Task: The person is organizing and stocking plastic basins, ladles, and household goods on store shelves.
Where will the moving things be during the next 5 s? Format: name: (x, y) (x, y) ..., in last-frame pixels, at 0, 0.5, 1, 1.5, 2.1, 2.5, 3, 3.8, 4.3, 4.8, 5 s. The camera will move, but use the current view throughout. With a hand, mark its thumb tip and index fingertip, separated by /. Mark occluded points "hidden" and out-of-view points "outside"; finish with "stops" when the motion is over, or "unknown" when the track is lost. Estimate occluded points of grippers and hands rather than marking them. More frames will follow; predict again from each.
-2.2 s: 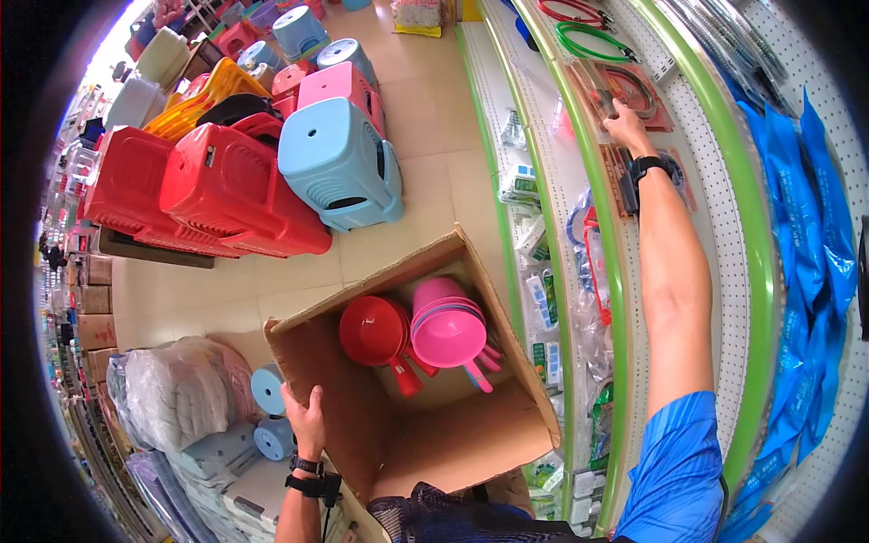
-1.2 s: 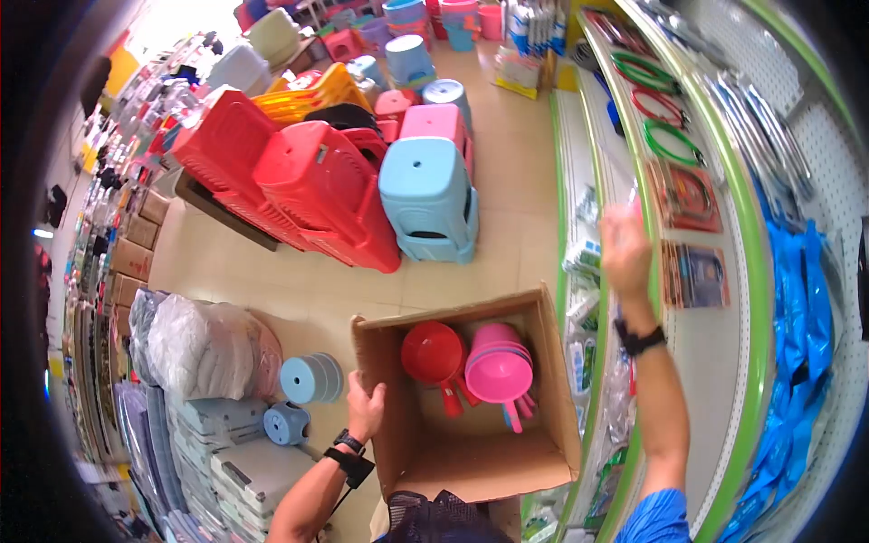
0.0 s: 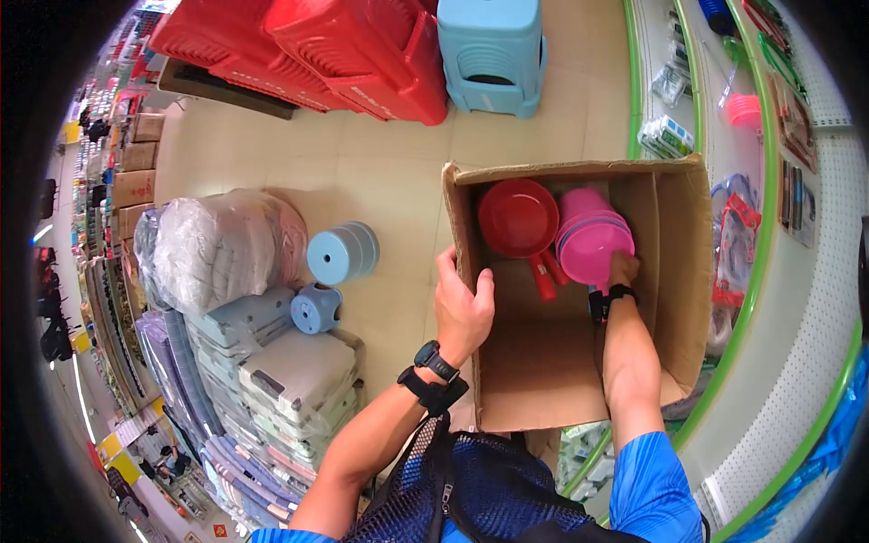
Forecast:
pink plastic ladle: (591, 232) (595, 237) (596, 245) (602, 365) (565, 460) (583, 468) (609, 453) (587, 462) (577, 450) (571, 452) (572, 460)
nested blue and pink ladles: (596, 251) (591, 256) (595, 258) (621, 372) (614, 417) (617, 409) (655, 396) (659, 380) (653, 376) (646, 368) (637, 351)
left hand: (487, 265)/(458, 243) (485, 266)/(457, 243) (480, 266)/(453, 243) (517, 327)/(457, 281) (551, 475)/(522, 370) (553, 431)/(523, 335) (582, 518)/(530, 492) (578, 518)/(481, 485) (574, 503)/(482, 422) (567, 493)/(499, 391) (563, 487)/(503, 391)
right hand: (617, 245)/(626, 254) (622, 260)/(621, 262) (630, 260)/(628, 256) (689, 346)/(671, 320) (668, 384)/(663, 366) (703, 456)/(720, 430) (642, 388)/(630, 359) (620, 400)/(633, 363) (623, 413)/(637, 362) (618, 420)/(636, 373) (613, 435)/(628, 389)

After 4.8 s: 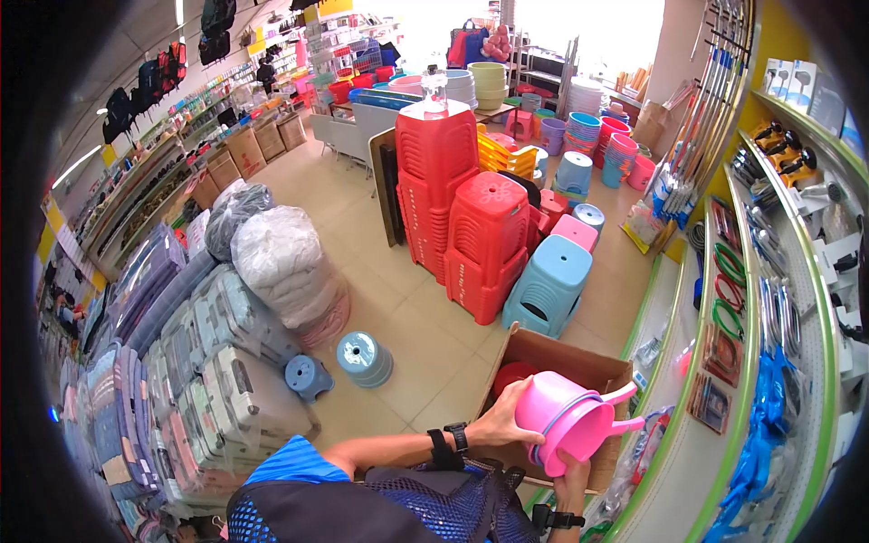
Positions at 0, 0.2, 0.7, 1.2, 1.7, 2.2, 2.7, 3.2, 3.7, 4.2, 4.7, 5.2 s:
pink plastic ladle: (550, 405) (551, 404) (536, 380) (528, 378) (530, 382) (528, 384) (491, 376) (455, 390) (466, 394) (475, 398) (477, 402) (342, 366)
pink plastic ladle: (569, 401) (569, 401) (569, 401) (569, 401) (569, 401) (569, 401) (569, 401) (562, 407) (558, 413) (556, 413) (593, 402) (437, 370)
nested blue and pink ladles: (580, 429) (575, 431) (600, 450) (660, 472) (693, 449) (701, 443) stops
left hand: (541, 438)/(529, 372) (540, 435)/(531, 371) (521, 390)/(499, 348) (505, 377)/(489, 347) (508, 383)/(491, 352) (508, 381)/(490, 355) (457, 370)/(461, 359) (420, 386)/(422, 384) (431, 384)/(433, 381) (432, 394)/(443, 386) (414, 395)/(443, 382) (285, 360)/(326, 354)
right hand: (562, 447)/(574, 431) (559, 450)/(569, 432) (602, 469)/(617, 456) (653, 494)/(660, 489) (697, 469)/(696, 465) (707, 456)/(709, 464) (594, 395)/(597, 395) (564, 423)/(567, 422) (547, 430)/(553, 425) (541, 421)/(542, 420) (584, 426)/(581, 431) (428, 431)/(433, 429)

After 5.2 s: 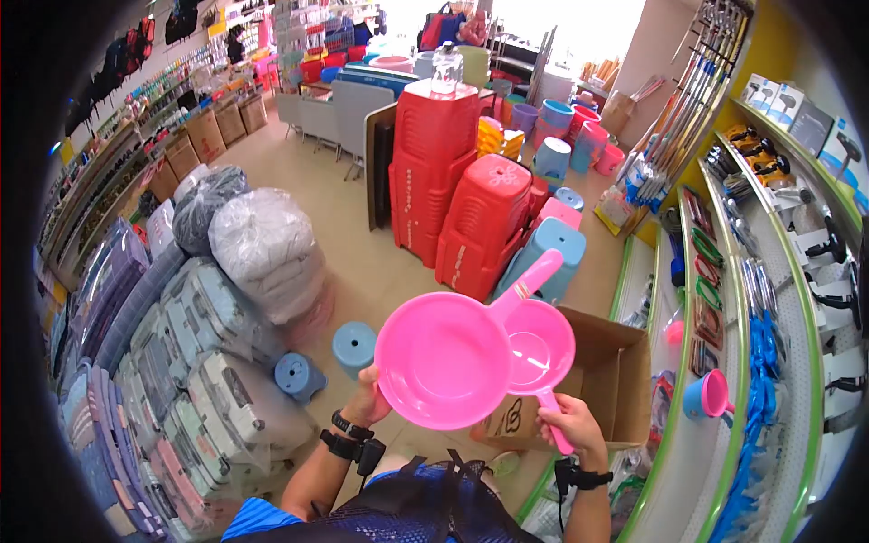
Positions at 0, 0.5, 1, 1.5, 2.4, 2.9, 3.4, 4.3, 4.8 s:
pink plastic ladle: (444, 360) (405, 383) (436, 350) (468, 287) (474, 306) (473, 319) stops
pink plastic ladle: (534, 348) (444, 414) (456, 380) (473, 315) (466, 320) (462, 329) stops
left hand: (375, 365)/(409, 350) (349, 371)/(376, 357) (400, 327)/(414, 330) (453, 257)/(458, 268) (476, 293)/(477, 295) (477, 306)/(478, 309) stops
right hand: (543, 408)/(540, 406) (451, 435)/(449, 431) (464, 391)/(462, 394) (479, 322)/(476, 324) (461, 323)/(461, 325) (456, 332)/(456, 334) (451, 332)/(451, 333) stops

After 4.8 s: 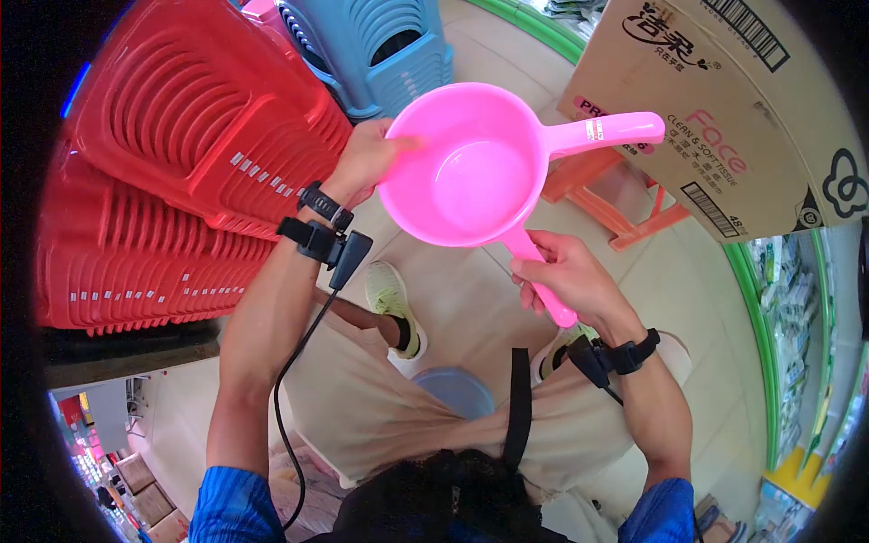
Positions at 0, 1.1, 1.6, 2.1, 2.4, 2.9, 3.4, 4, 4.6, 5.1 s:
pink plastic ladle: (464, 164) (450, 154) (437, 200) (443, 201) (476, 157) (447, 145) (492, 176) (508, 195) (450, 148) (436, 139)
pink plastic ladle: (482, 197) (491, 204) (461, 234) (445, 248) (499, 180) (500, 150) (503, 204) (510, 215) (458, 160) (443, 149)
open cardboard box: (720, 109) (720, 109) (720, 109) (720, 109) (720, 109) (720, 109) (720, 109) (720, 109) (746, 77) (786, 99)
left hand: (424, 135)/(427, 137) (410, 110)/(410, 110) (424, 141)/(419, 139) (426, 128)/(413, 107) (408, 117)/(398, 110) (410, 124)/(419, 122) (446, 147)/(454, 147) (443, 176)/(452, 170) (397, 147)/(407, 146) (388, 136)/(401, 130)
right hand: (516, 260)/(512, 255) (520, 259)/(520, 262) (520, 257)/(505, 269) (513, 249)/(497, 258) (515, 231)/(508, 219) (505, 237)/(506, 201) (583, 196)/(590, 172) (560, 219)/(570, 201) unknown

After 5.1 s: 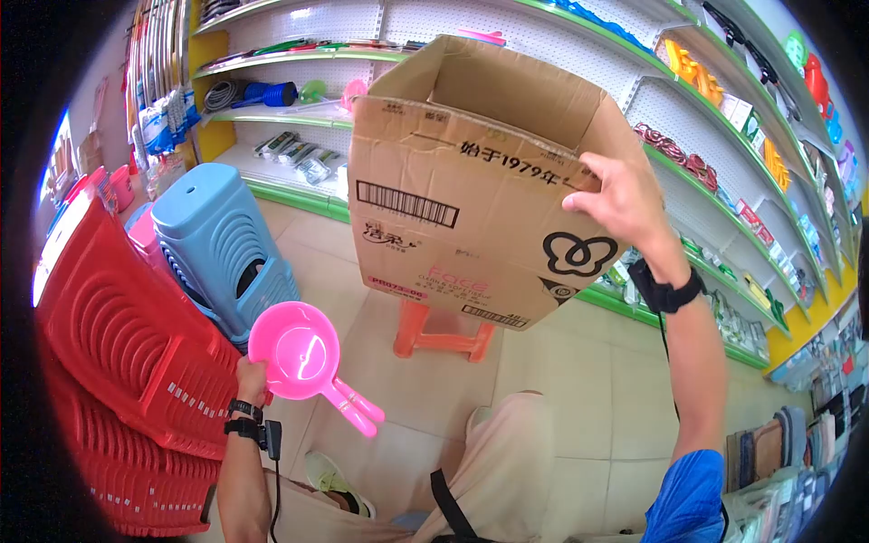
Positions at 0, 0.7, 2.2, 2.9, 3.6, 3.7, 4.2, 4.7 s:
pink plastic ladle: (295, 350) (281, 350) (300, 346) (352, 362) (385, 372) (394, 374) (475, 373) (562, 356)
pink plastic ladle: (301, 356) (289, 354) (309, 350) (363, 364) (389, 393) (395, 396) (464, 394) (546, 369)
open cardboard box: (489, 187) (509, 199) (485, 222) (460, 173) stops
left hand: (266, 358)/(271, 351) (255, 362)/(260, 358) (269, 352)/(274, 351) (316, 358)/(322, 360) (359, 367)/(368, 369) (370, 369)/(379, 372) (434, 379)/(429, 370) (573, 160)/(563, 103)
right hand: (572, 202)/(586, 184) (567, 285)/(588, 286) (560, 127)/(563, 104) (458, 279)/(471, 259) (412, 433)/(418, 420) (427, 435)/(429, 423) (474, 408)/(474, 413) (556, 375)/(552, 381)

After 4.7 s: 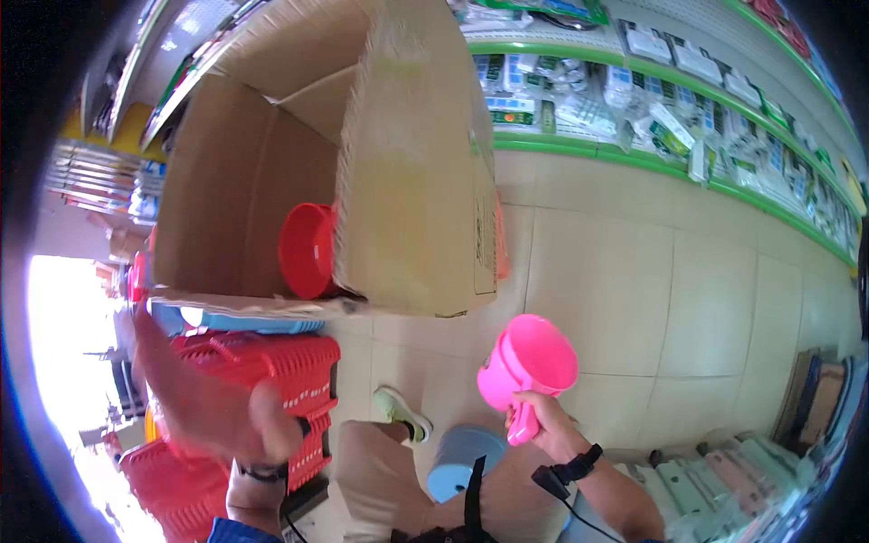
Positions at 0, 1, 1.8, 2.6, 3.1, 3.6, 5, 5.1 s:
pink plastic ladle: (536, 357) (710, 140) hidden hidden hidden hidden hidden hidden
pink plastic ladle: (506, 381) (639, 197) hidden hidden hidden outside hidden hidden
open cardboard box: (333, 170) (333, 170) (333, 170) (333, 170) (333, 170) (333, 170) (305, 163) (289, 157)
left hand: (262, 376)/(164, 332) (383, 193)/(388, 175) unknown
right hand: (514, 393)/(513, 395) (778, 340)/(709, 340) unknown

